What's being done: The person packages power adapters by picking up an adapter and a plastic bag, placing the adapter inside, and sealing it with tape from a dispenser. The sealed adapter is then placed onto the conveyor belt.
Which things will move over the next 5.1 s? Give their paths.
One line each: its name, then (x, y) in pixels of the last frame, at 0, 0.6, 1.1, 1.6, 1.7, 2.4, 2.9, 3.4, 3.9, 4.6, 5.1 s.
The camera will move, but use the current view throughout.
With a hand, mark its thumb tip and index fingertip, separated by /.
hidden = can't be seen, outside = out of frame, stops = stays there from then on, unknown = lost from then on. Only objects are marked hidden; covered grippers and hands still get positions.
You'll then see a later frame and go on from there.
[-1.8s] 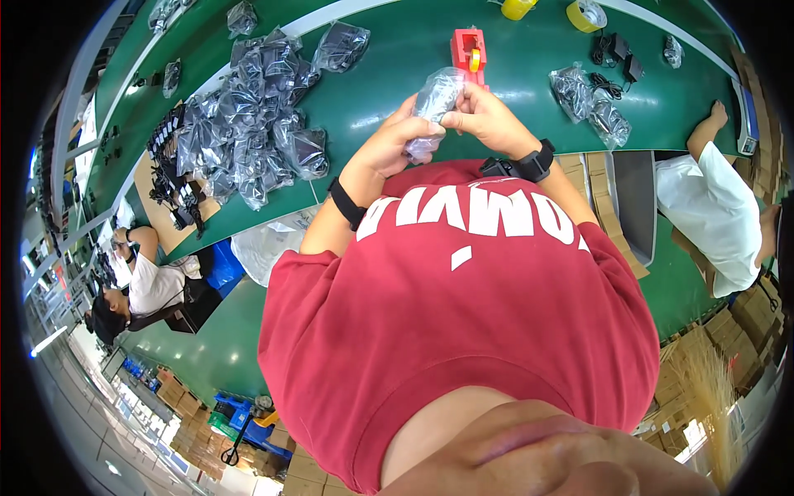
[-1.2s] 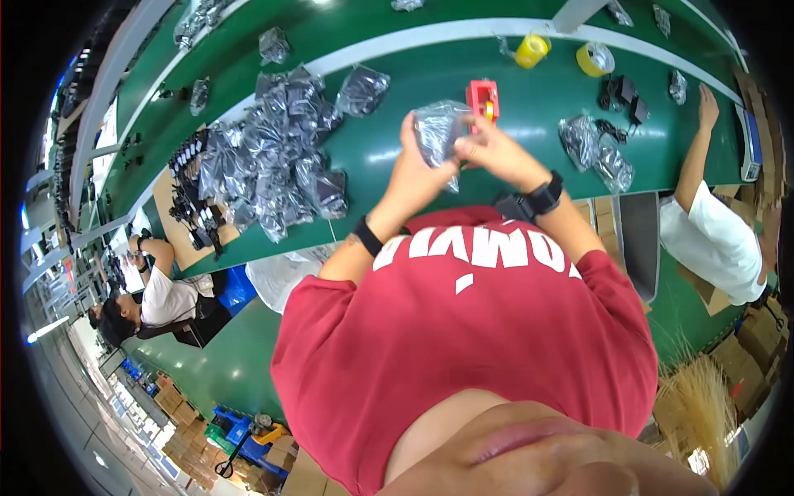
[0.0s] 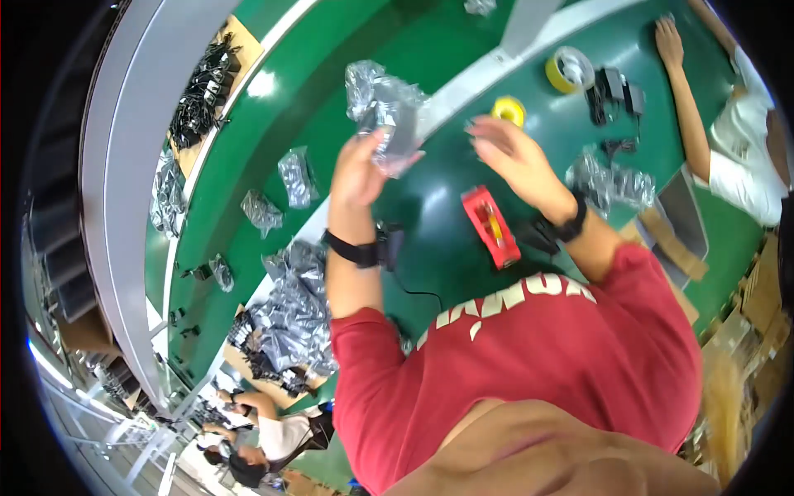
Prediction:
black adapter in clear bag: (395, 124) (490, 245) (491, 283) (482, 300) (471, 303) (449, 314) (462, 307) (470, 303) (480, 332) (331, 260) (287, 204)
black adapter in clear bag: (261, 211) (261, 211) (261, 211) (261, 211) (261, 211) (261, 211) (261, 211) (261, 211) (261, 211) (261, 211) (305, 145)
left hand: (376, 133)/(391, 119) (470, 254)/(473, 219) (513, 297)/(441, 268) (499, 308)/(445, 289) (495, 318)/(443, 282) (469, 326)/(424, 292) (479, 319)/(430, 288) (486, 310)/(439, 299) (485, 346)/(487, 304) (351, 270)/(330, 249) (313, 138)/(274, 146)
right hand: (484, 150)/(479, 133) (520, 232)/(519, 238) (510, 271)/(512, 270) (495, 290)/(503, 285) (489, 292)/(497, 287) (512, 261)/(518, 238) (513, 260)/(520, 265) (486, 309)/(497, 301) (491, 332)/(479, 313) (557, 230)/(558, 213) (566, 210)/(571, 184)

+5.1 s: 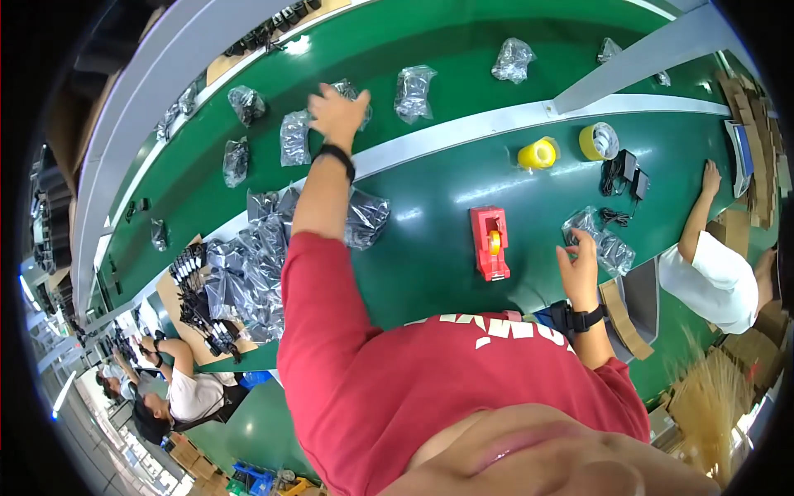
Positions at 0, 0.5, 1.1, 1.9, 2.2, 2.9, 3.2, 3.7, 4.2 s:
black adapter in clear bag: (349, 102) (473, 237) (491, 347) (435, 334) (437, 329) (450, 319) (463, 320) (459, 318) (454, 335)
left hand: (357, 99)/(318, 88) (429, 221)/(430, 171) (452, 291)/(448, 259) (445, 318)/(417, 279) (447, 318)/(417, 279) (458, 321)/(427, 283) (469, 313)/(442, 289) (468, 324)/(443, 285) (446, 335)/(470, 332)
right hand: (561, 250)/(573, 229) (512, 239)/(519, 209) (508, 282)/(505, 282) (498, 242)/(507, 238) (496, 274)/(501, 267) (497, 294)/(501, 294) (465, 320)/(470, 318) (467, 314)/(476, 306) (473, 321)/(484, 310)

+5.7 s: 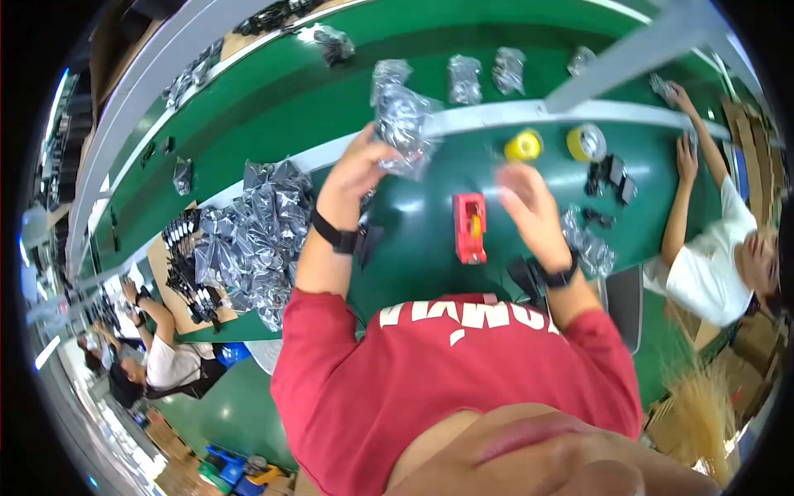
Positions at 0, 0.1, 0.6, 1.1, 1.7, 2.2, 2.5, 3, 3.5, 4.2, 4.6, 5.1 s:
black adapter in clear bag: (404, 128) (453, 187) (458, 280) (416, 301) (413, 314) (430, 337) (427, 329) (433, 353) (437, 361) (401, 292) stops
black adapter in clear bag: (333, 45) (333, 45) (333, 45) (333, 45) (333, 45) (333, 45) (333, 45) (333, 45) (333, 45) (333, 45) (431, 23) (585, 222)
left hand: (391, 152)/(401, 119) (423, 202)/(439, 160) (453, 253)/(420, 205) (428, 275)/(404, 237) (425, 285)/(402, 245) (444, 289)/(412, 250) (438, 287)/(407, 253) (439, 303)/(426, 259) (417, 287)/(443, 291) (393, 52)/(362, 37) (413, 35)/(404, 32) (502, 200)/(498, 133)
right hand: (505, 196)/(507, 178) (477, 183)/(484, 163) (468, 226)/(468, 223) (492, 228)/(499, 214) (472, 258)/(472, 261) (443, 291)/(447, 290) (440, 277)/(460, 267) (444, 294)/(452, 280) (443, 285)/(462, 273) (520, 222)/(521, 221) (520, 226)/(522, 224) (531, 167)/(516, 164)

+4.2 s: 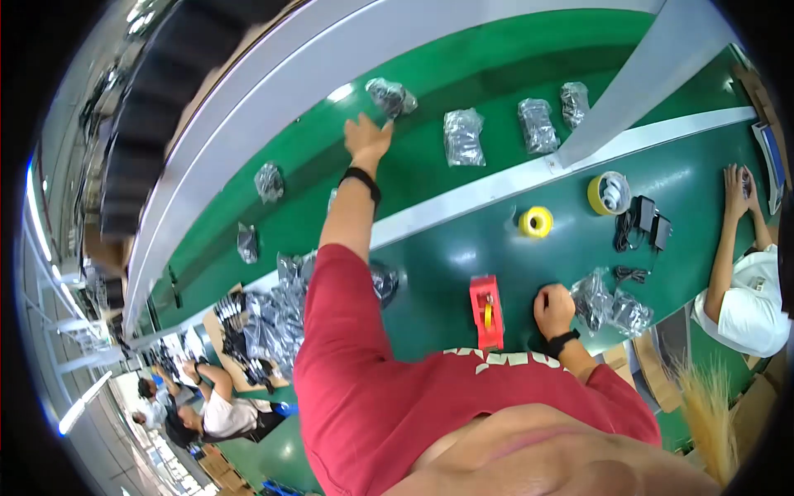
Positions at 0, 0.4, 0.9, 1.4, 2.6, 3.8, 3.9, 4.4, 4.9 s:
black adapter in clear bag: (391, 97) (400, 107) (484, 275) (477, 341) (444, 346) (421, 363) (422, 363) (434, 361) (442, 376)
left hand: (390, 129)/(357, 119) (402, 110)/(396, 105) (482, 321)/(480, 241) (478, 360)/(459, 303) (457, 369)/(412, 335) (438, 387)/(414, 344) (439, 387)/(414, 344) (450, 385)/(423, 345) (458, 390)/(425, 353)
right hand: (543, 293)/(544, 293) (544, 297)/(544, 297) (509, 287)/(500, 276) (499, 346)/(497, 334) (459, 340)/(464, 338) (494, 348)/(498, 342) (492, 358)/(493, 353) (500, 343)/(507, 347) (442, 407)/(446, 405)

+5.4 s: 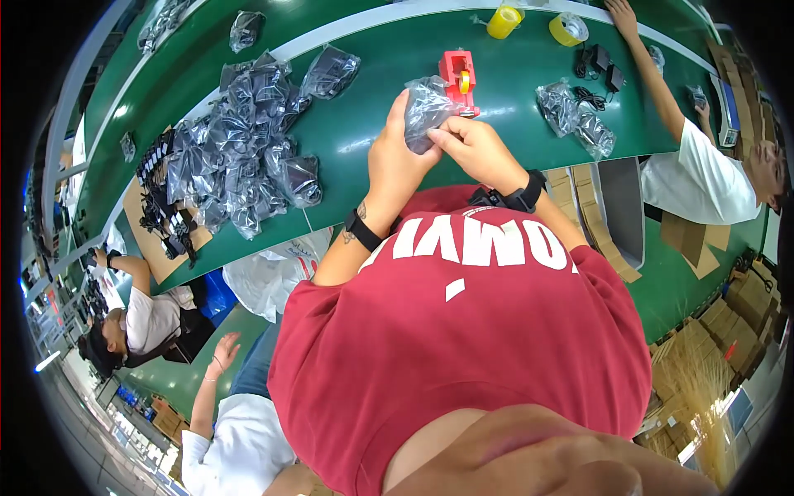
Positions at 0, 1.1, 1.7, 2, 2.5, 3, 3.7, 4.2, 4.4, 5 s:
black adapter in clear bag: (427, 112) (425, 104) (396, 111) (403, 113) (402, 115) (385, 114) (402, 117) (403, 122) (399, 126) (421, 102)
left hand: (442, 141)/(403, 92) (439, 134)/(401, 90) (420, 135)/(375, 96) (429, 135)/(383, 99) (430, 139)/(386, 105) (413, 127)/(375, 106) (425, 139)/(380, 105) (422, 143)/(379, 110) (422, 146)/(393, 112) (386, 99)/(416, 102)
right hand: (434, 138)/(441, 148) (428, 126)/(444, 125) (447, 132)/(448, 125) (420, 131)/(423, 122) (433, 110)/(426, 98) (487, 116)/(452, 66) (421, 136)/(423, 104) (420, 133)/(430, 113) (428, 134)/(430, 125) (413, 115)/(408, 94)

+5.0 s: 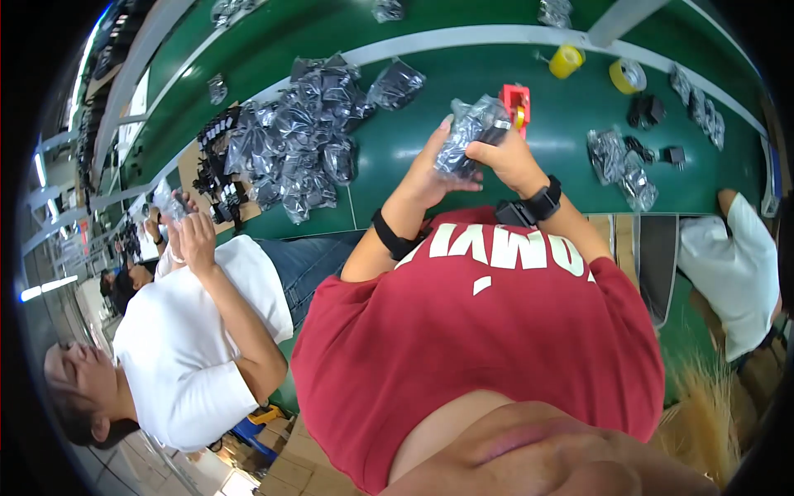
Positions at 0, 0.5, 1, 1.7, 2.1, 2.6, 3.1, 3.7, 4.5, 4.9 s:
black adapter in clear bag: (471, 135) (495, 74) (545, 45) (532, 16) outside outside hidden hidden hidden hidden
black adapter in clear bag: hidden outside outside outside outside (479, 23) (507, 95) (480, 134) (464, 151) (471, 149)
left hand: (441, 126)/(469, 131) (482, 87)/(473, 85) (533, 59)/(517, 50) (517, 2)/(509, 16) outside (496, 12)/outside (535, 96)/(506, 58) (497, 158)/(475, 113) (476, 178)/(448, 136) (479, 179)/(451, 133)
right hand: (463, 146)/(462, 124) (495, 87)/(488, 78) (541, 57)/(532, 51) (554, 53)/(541, 46) (562, 103)/(552, 99) (591, 68)/(583, 64) (550, 85)/(555, 88) (519, 132)/(529, 129) (511, 177)/(515, 185) (472, 172)/(481, 175)

